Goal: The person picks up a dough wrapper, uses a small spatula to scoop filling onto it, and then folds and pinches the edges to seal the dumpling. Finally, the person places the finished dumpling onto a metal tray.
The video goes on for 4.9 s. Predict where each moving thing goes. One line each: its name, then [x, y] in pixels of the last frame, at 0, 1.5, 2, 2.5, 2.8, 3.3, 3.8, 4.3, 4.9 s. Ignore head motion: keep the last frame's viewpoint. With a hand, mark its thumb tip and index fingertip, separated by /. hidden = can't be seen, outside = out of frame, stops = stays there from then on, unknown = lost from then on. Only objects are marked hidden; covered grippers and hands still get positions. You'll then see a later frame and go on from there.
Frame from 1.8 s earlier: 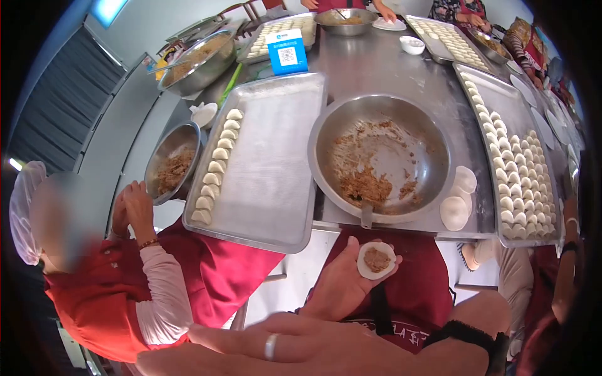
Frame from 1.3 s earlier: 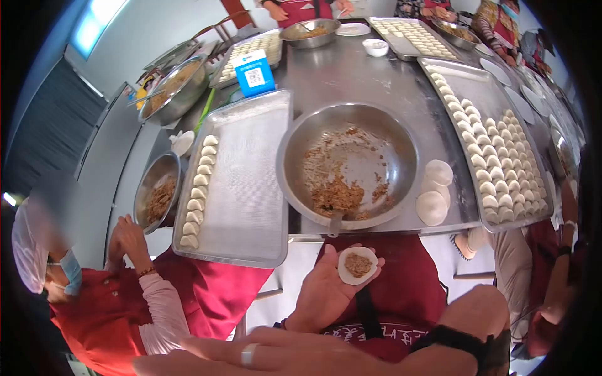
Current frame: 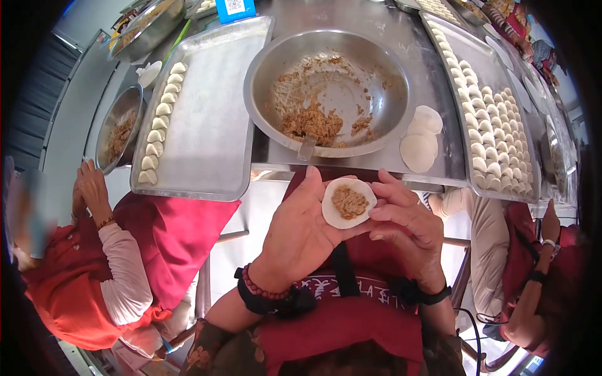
filled white dumpling: [349, 203] [349, 196] [353, 200] [358, 202] [356, 206] [356, 214] [360, 214] [359, 227] [347, 223]
left hand: [310, 169]/[357, 178] [338, 199]/[351, 175] [335, 205]/[353, 178] [343, 208]/[357, 182] [348, 211]/[362, 185] [353, 216]/[360, 181] [356, 219]/[367, 189] [348, 210]/[371, 193] [326, 187]/[365, 204]
right hand: [369, 237]/[372, 213] [369, 203]/[372, 173] [368, 201]/[359, 184] [371, 207]/[368, 187] [373, 208]/[375, 196] [374, 212]/[372, 201] [367, 219]/[367, 208] [366, 225]/[362, 213] [356, 228]/[356, 212]

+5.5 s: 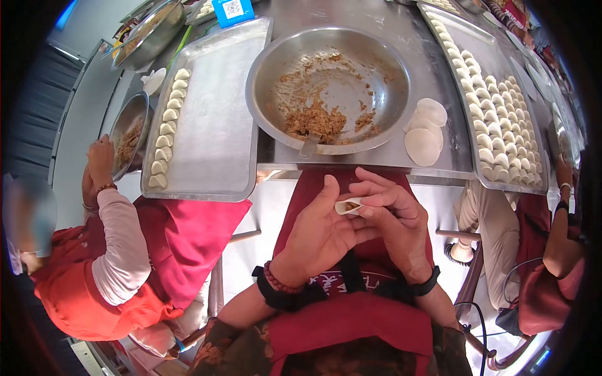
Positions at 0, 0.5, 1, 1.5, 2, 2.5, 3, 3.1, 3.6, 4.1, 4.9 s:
filled white dumpling: [349, 207] [352, 213] [352, 218] [361, 206] [364, 208] [363, 218] [359, 222] [368, 235] [369, 235] [371, 234] [355, 209]
left hand: [327, 176]/[374, 190] [329, 179]/[373, 196] [331, 183]/[376, 197] [334, 183]/[369, 188] [352, 198]/[374, 205] [335, 182]/[380, 194] [333, 182]/[380, 195] [332, 182]/[381, 197] [332, 180]/[380, 196] [329, 180]/[379, 195] [320, 180]/[375, 185]
right hand: [361, 215]/[363, 200] [357, 222]/[355, 201] [356, 226]/[352, 207] [360, 210]/[360, 196] [358, 218]/[365, 194] [361, 220]/[360, 207] [354, 230]/[351, 213] [354, 229]/[350, 216] [354, 231]/[349, 215] [356, 227]/[350, 211] [363, 215]/[362, 204]

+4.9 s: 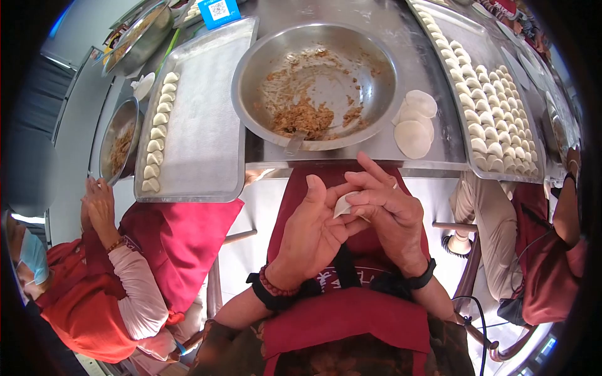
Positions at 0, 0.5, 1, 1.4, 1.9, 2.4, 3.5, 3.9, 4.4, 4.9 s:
filled white dumpling: [344, 205] [352, 207] [356, 208] [354, 210] [355, 209] [357, 207] [365, 194] [416, 137] [470, 43] [459, 37]
left hand: [307, 177]/[363, 179] [324, 186]/[361, 186] [320, 184]/[364, 185] [317, 182]/[364, 182] [315, 177]/[366, 174] [321, 177]/[370, 175] [332, 161]/[373, 173] [344, 151]/[384, 168] [345, 156]/[368, 169] [336, 162]/[358, 171]
right hand: [353, 211]/[350, 200] [356, 214]/[353, 193] [357, 218]/[354, 196] [356, 224]/[356, 199] [360, 217]/[363, 190] [360, 215]/[358, 204] [374, 200]/[369, 192] [421, 135]/[413, 128] [471, 35]/[467, 35] [457, 31]/[455, 32]

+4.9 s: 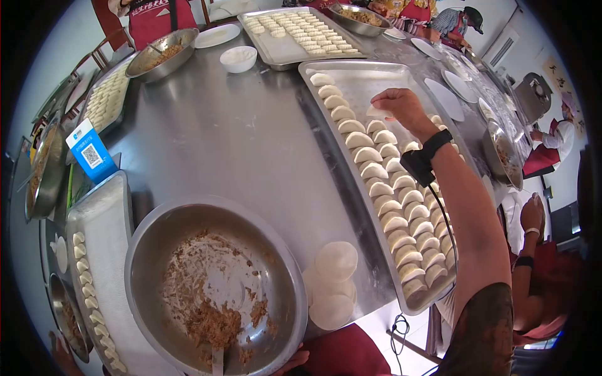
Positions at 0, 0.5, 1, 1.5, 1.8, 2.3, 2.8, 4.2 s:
filled white dumpling: [379, 111] [370, 115] stops
round dough wrapper: [337, 261] [337, 261] [337, 261] [337, 261] [337, 261] [330, 265] [314, 364] outside
small metal spatula: [217, 361] [217, 361] [217, 361] [217, 361] [217, 361] [217, 361] [217, 361] [225, 341]
left hand: [259, 361]/[284, 346] [261, 357]/[282, 344] [268, 347]/[290, 339] [272, 359]/[299, 357] [274, 367]/[301, 364] [274, 371]/[300, 367] [267, 369]/[303, 362] outside
right hand: [376, 102]/[373, 102] [365, 113]/[361, 113] [381, 126]/[372, 120] [353, 246]/[353, 236] [357, 238]/[357, 232] [339, 259]/[344, 254] [325, 367]/[325, 363] outside/[226, 365]

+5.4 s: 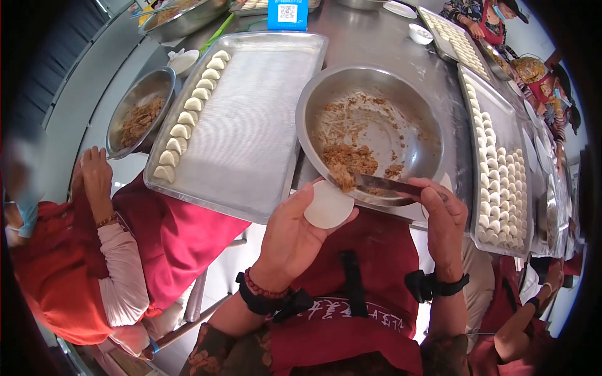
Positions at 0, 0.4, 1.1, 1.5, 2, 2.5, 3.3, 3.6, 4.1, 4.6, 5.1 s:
round dough wrapper: [328, 204] [327, 204] [326, 209] [329, 212] [331, 211] [333, 213] [335, 207] [332, 208] [341, 222] [346, 230] [357, 238]
small metal spatula: [378, 183] [351, 218] [354, 236] [343, 239] [356, 235] [368, 231] [361, 225] [357, 242] [373, 182] [342, 185] [342, 185]
left hand: [306, 183]/[334, 175] [301, 182]/[335, 176] [300, 187]/[335, 185] [301, 188]/[338, 190] [302, 188]/[341, 189] [305, 189]/[343, 189] [305, 183]/[343, 179] [302, 185]/[341, 182] [316, 197]/[350, 199] [321, 204]/[353, 201] [327, 210]/[368, 217]
right hand: [428, 190]/[409, 181] [370, 263]/[372, 248] [372, 280]/[376, 266] [363, 282]/[363, 272] [378, 283]/[383, 266] [385, 274]/[393, 259] [377, 270]/[383, 256] [379, 284]/[384, 274] [389, 193]/[390, 185] [356, 206]/[364, 188] [376, 262]/[381, 252]

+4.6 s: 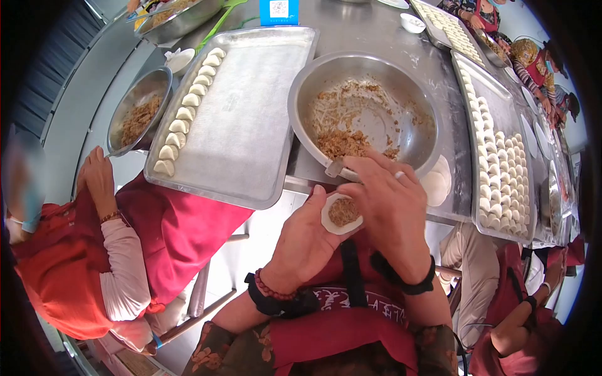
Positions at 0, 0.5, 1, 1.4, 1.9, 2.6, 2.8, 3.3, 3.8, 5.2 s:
round dough wrapper: [342, 213] [355, 222] [366, 225] [365, 238] [372, 224] [376, 229] [376, 230] [374, 237] [372, 244] [369, 245]
left hand: [315, 187]/[347, 183] [321, 192]/[363, 199] [340, 200]/[371, 202] [381, 242]/[384, 219] [366, 224]/[376, 204] [375, 237]/[382, 208] [378, 238]/[386, 208] [383, 245]/[388, 214] [386, 253]/[386, 205] [358, 216]/[387, 226]
right hand: [348, 185]/[354, 166] [372, 244]/[377, 232] [376, 243]/[380, 236] [380, 234]/[382, 226] [387, 232]/[395, 207] [396, 228]/[387, 218] [396, 228]/[392, 221] [392, 237]/[394, 224] [392, 240]/[392, 229] [377, 249]/[381, 240]

